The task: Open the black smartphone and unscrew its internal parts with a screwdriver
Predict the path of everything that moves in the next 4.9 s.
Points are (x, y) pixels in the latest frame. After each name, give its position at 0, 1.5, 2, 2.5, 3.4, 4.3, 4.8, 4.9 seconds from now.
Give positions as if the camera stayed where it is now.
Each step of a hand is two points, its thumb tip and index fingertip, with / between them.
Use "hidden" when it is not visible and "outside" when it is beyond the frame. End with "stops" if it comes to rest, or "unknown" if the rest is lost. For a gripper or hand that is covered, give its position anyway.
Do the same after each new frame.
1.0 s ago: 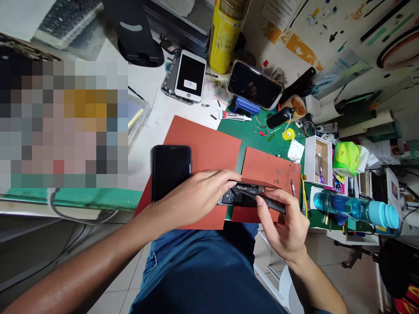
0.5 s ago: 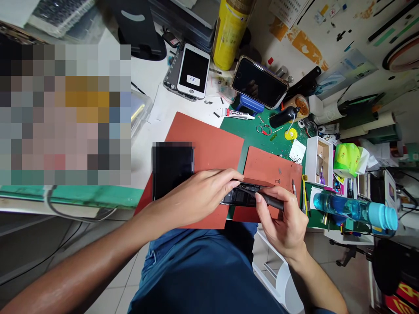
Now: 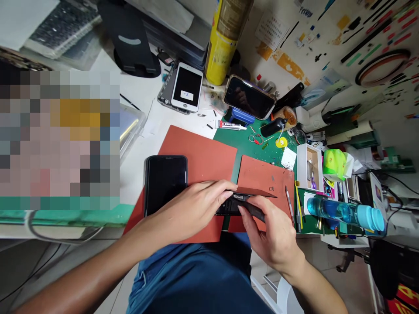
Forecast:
dark precision screwdriver: (250, 208) (331, 232) (285, 178) (297, 206) (278, 209) (280, 218) stops
left hand: (228, 193)/(238, 192) (223, 194)/(233, 197) (219, 202)/(236, 204) (231, 202)/(236, 204) (235, 204)/(234, 210) stops
right hand: (246, 212)/(246, 201) (320, 221)/(347, 213) (287, 175)/(291, 174) (301, 199)/(306, 195) (280, 201)/(286, 201) (278, 210)/(289, 210) stops

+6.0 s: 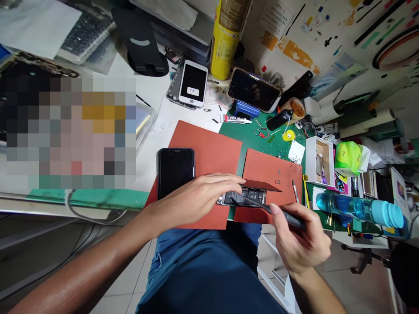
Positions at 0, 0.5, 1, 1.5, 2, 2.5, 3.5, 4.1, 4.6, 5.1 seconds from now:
dark precision screwdriver: (276, 212) (257, 199) (255, 198) (246, 198) stops
opened black smartphone: (242, 197) (237, 196) (234, 197) stops
left hand: (221, 188)/(240, 197) (228, 182)/(241, 184) stops
right hand: (273, 208)/(286, 210) (251, 195)/(260, 195) (249, 193)/(258, 194) (244, 203)/(240, 191) (243, 197)/(241, 191) stops

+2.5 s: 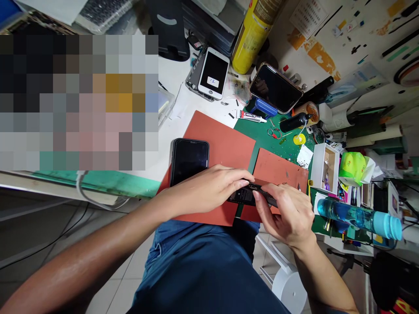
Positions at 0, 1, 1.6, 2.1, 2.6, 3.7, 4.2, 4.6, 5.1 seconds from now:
dark precision screwdriver: (264, 194) (264, 194) (265, 194) (265, 195) (265, 195) (279, 197) (271, 196) stops
right hand: (260, 196)/(260, 192) (258, 194)/(259, 192) (259, 193)/(260, 191) (259, 194)/(260, 194) (259, 194)/(261, 193) (274, 195)/(276, 193) (269, 207)/(264, 192) (271, 197)/(269, 189) (267, 196)/(268, 191)

